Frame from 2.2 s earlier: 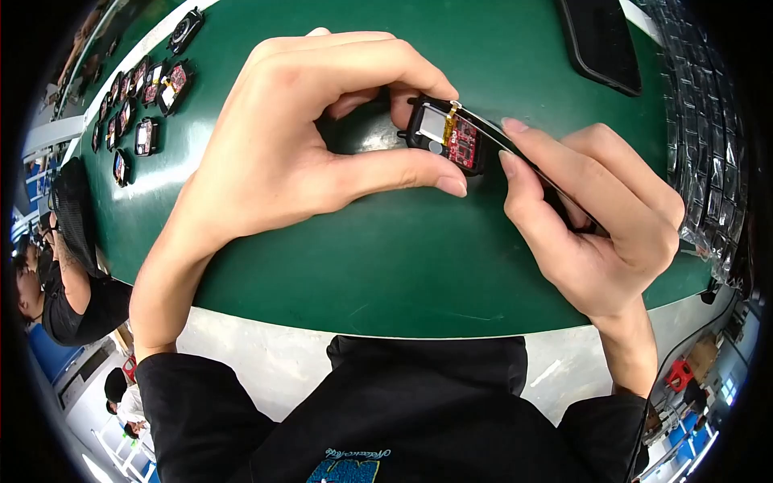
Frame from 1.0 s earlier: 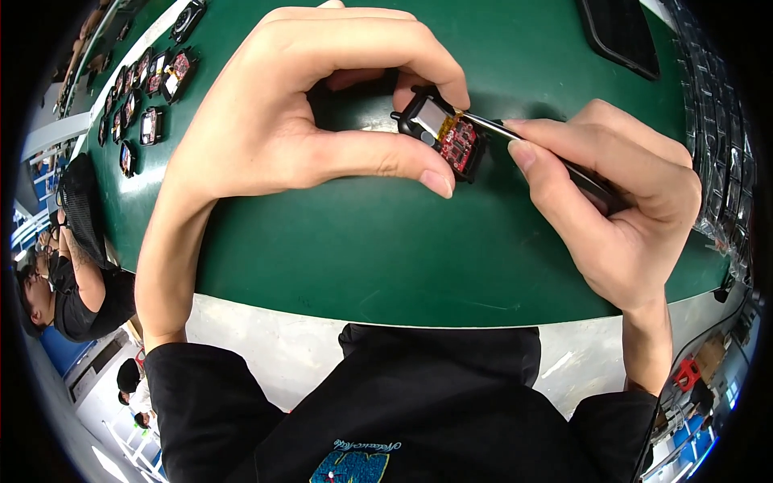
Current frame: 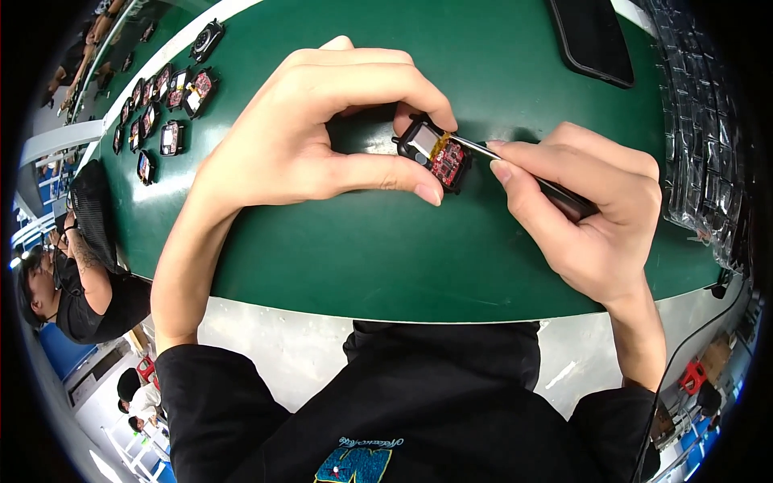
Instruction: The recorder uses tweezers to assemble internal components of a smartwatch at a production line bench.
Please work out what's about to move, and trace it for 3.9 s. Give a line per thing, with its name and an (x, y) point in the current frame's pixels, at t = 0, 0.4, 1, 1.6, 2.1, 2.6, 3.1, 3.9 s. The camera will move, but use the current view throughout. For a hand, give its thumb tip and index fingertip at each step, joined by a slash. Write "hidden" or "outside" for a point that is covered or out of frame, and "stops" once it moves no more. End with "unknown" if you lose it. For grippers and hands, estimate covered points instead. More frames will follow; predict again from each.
metal tweezers: (517, 169) (524, 176) (502, 150) (750, 261) hidden hidden (627, 241) (533, 167)
open smartwatch with red circuit board: (434, 153) (440, 148) (450, 142) (722, 230) hidden hidden hidden hidden
open smartwatch with red circuit board: hidden hidden hidden hidden (165, 20) (183, 19) (387, 97) (448, 155)
left hand: (410, 203)/(440, 127) (422, 200)/(445, 126) (414, 185)/(465, 89) (178, 12)/(157, 21) (185, 10)/(170, 20) (189, 19)/(185, 10) (394, 140)/(423, 55) (425, 200)/(444, 120)
right hand: (512, 166)/(499, 148) (516, 171)/(506, 149) (458, 184)/(475, 118) unknown

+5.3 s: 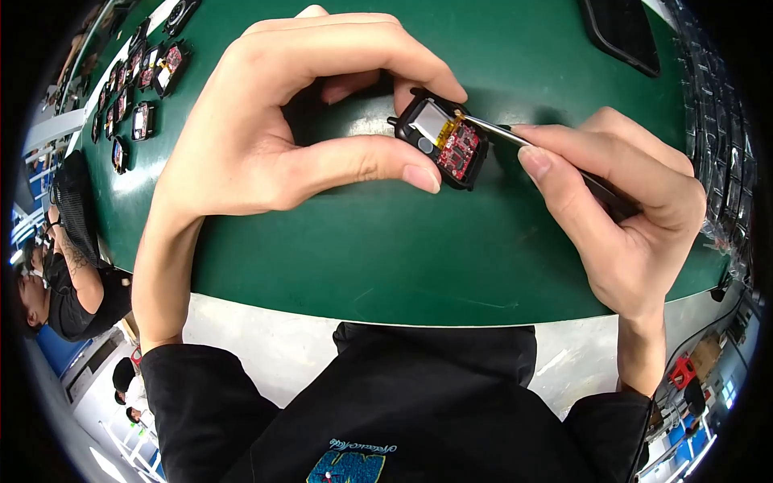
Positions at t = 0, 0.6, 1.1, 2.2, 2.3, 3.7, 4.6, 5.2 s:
metal tweezers: (541, 153) (532, 161) (523, 137) hidden hidden (554, 160) (540, 142) (544, 157)
open smartwatch with red circuit board: hidden hidden hidden outside outside (468, 131) (470, 124) (457, 136)
left hand: (400, 211)/(430, 89) (409, 208)/(443, 105) (410, 195)/(469, 80) outside outside (429, 194)/(466, 92) (426, 189)/(446, 80) (416, 210)/(454, 95)
right hand: (539, 164)/(523, 133) (533, 167)/(519, 140) (477, 180)/(498, 103) unknown

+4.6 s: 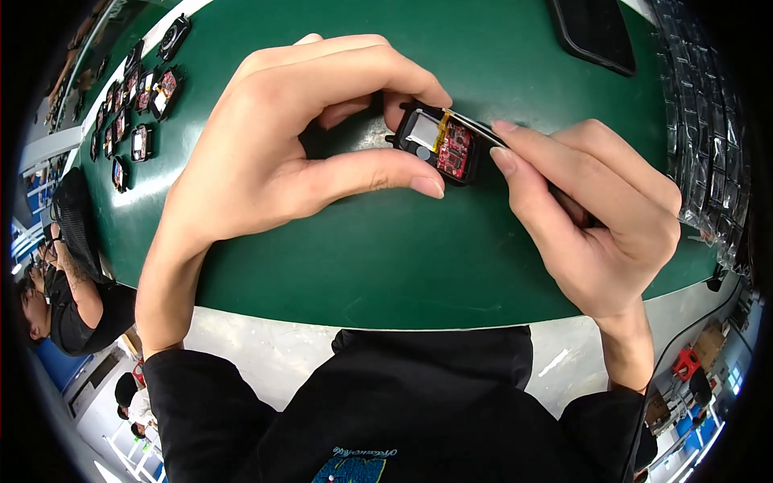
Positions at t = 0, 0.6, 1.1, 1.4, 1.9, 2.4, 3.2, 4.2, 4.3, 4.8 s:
metal tweezers: (513, 151) (518, 165) (518, 170) (530, 153) (516, 169) hidden (658, 335) (539, 168) stops
open smartwatch with red circuit board: (440, 142) (427, 155) (431, 160) (420, 153) (457, 186) hidden hidden hidden hidden hidden
open smartwatch with red circuit board: hidden hidden hidden hidden hidden (130, 41) (586, 202) (465, 147) (463, 147) (466, 141)
left hand: (407, 202)/(421, 98) (398, 223)/(429, 112) (401, 217)/(429, 120) (405, 195)/(441, 109) (393, 156)/(442, 69) (128, 45)/(130, 30) (455, 172)/(473, 82) (425, 202)/(447, 112) (419, 200)/(443, 110) (420, 196)/(447, 106)
right hand: (515, 158)/(504, 127) (510, 169)/(499, 145) (513, 172)/(502, 151) (522, 158)/(516, 129) (468, 195)/(493, 131) unknown

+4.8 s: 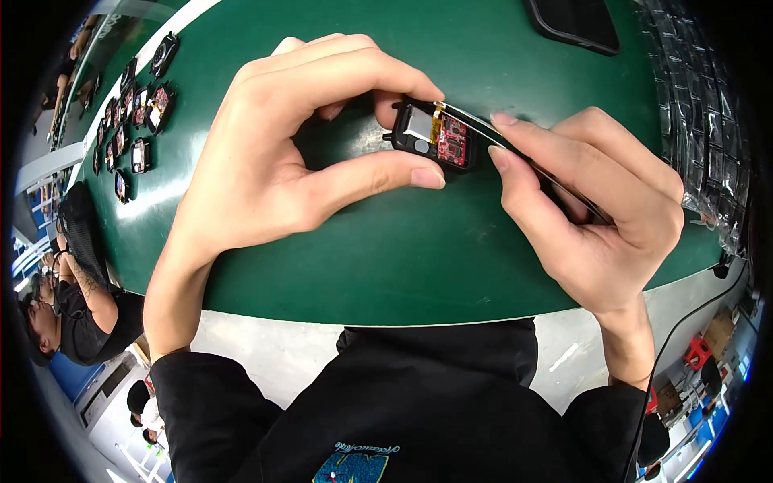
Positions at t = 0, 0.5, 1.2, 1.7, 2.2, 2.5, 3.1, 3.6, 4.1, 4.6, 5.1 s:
metal tweezers: (519, 155) (516, 151) (514, 156) (510, 157) (509, 157) (506, 157) (510, 159) (510, 166) (510, 170) (539, 157) (565, 182)
open smartwatch with red circuit board: (435, 134) (420, 146) (417, 150) (415, 151) (414, 149) (414, 150) (416, 150) (416, 151) (416, 151) (423, 153) (468, 162)
left hand: (403, 191)/(422, 101) (395, 216)/(426, 107) (385, 202)/(420, 108) (389, 196)/(414, 113) (384, 196)/(413, 108) (381, 201)/(412, 108) (386, 200)/(413, 108) (392, 202)/(412, 107) (391, 205)/(409, 108) (390, 190)/(424, 112) (395, 176)/(414, 107)
right hand: (516, 153)/(504, 116) (511, 162)/(496, 136) (508, 162)/(495, 138) (500, 164)/(491, 142) (501, 164)/(491, 143) (500, 164)/(488, 143) (505, 165)/(489, 143) (508, 170)/(492, 148) (508, 170)/(491, 146) (536, 168)/(530, 135) (549, 177)/(551, 147)

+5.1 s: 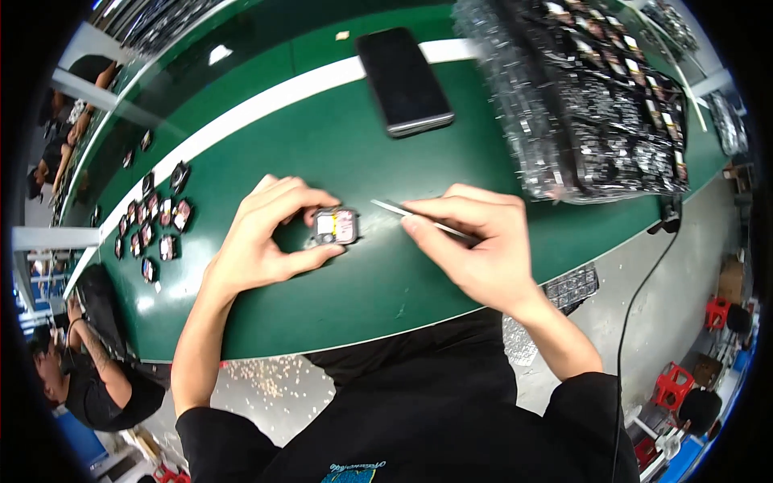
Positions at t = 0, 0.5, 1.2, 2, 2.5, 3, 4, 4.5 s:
metal tweezers: (425, 221) (414, 211) (423, 202) (423, 205) (432, 202) (431, 206) (424, 217) (386, 221)
open smartwatch with red circuit board: (336, 226) (320, 214) hidden hidden hidden hidden hidden hidden
open smartwatch with red circuit board: (146, 140) (146, 140) (146, 140) (146, 140) (175, 116) (183, 160) (341, 227) (344, 231)
open smartwatch with red circuit board: (128, 158) (128, 158) (128, 158) (151, 137) (165, 126) (166, 177) (174, 184) (174, 184)
left hand: (333, 249)/(332, 206) (323, 238)/(314, 195) unknown
right hand: (414, 222)/(408, 204) (403, 214)/(398, 195) (411, 205)/(410, 189) (413, 208)/(410, 193) (419, 207)/(416, 189) (420, 210)/(417, 193) (413, 223)/(409, 205) (388, 225)/(376, 217)

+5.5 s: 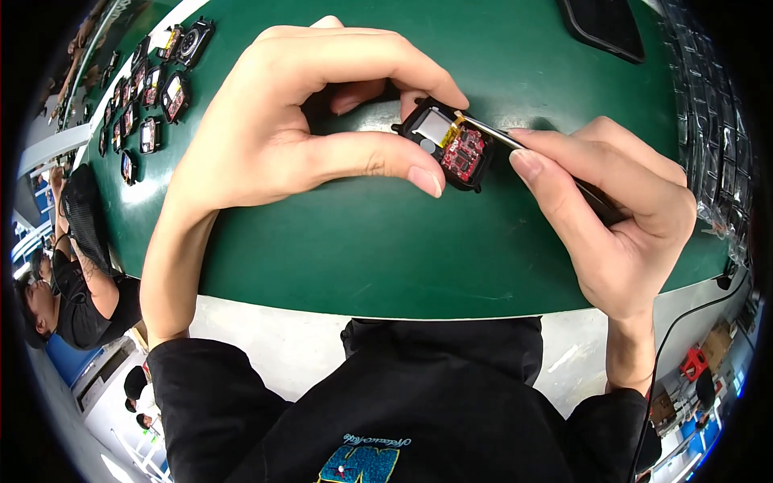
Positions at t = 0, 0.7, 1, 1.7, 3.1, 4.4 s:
metal tweezers: (534, 157) (533, 164) (534, 167) (583, 186) (609, 197) (602, 180)
open smartwatch with red circuit board: (106, 83) (106, 83) (106, 83) (106, 83) (106, 83) (169, 27)
left hand: (408, 214)/(441, 99) (416, 213)/(444, 108) (417, 216)/(445, 115) (410, 192)/(452, 102) unknown
right hand: (531, 163)/(521, 133) (526, 165)/(516, 141) (525, 171)/(516, 146) (569, 183)/(573, 162) (590, 191)/(596, 163) (590, 178)/(594, 153)

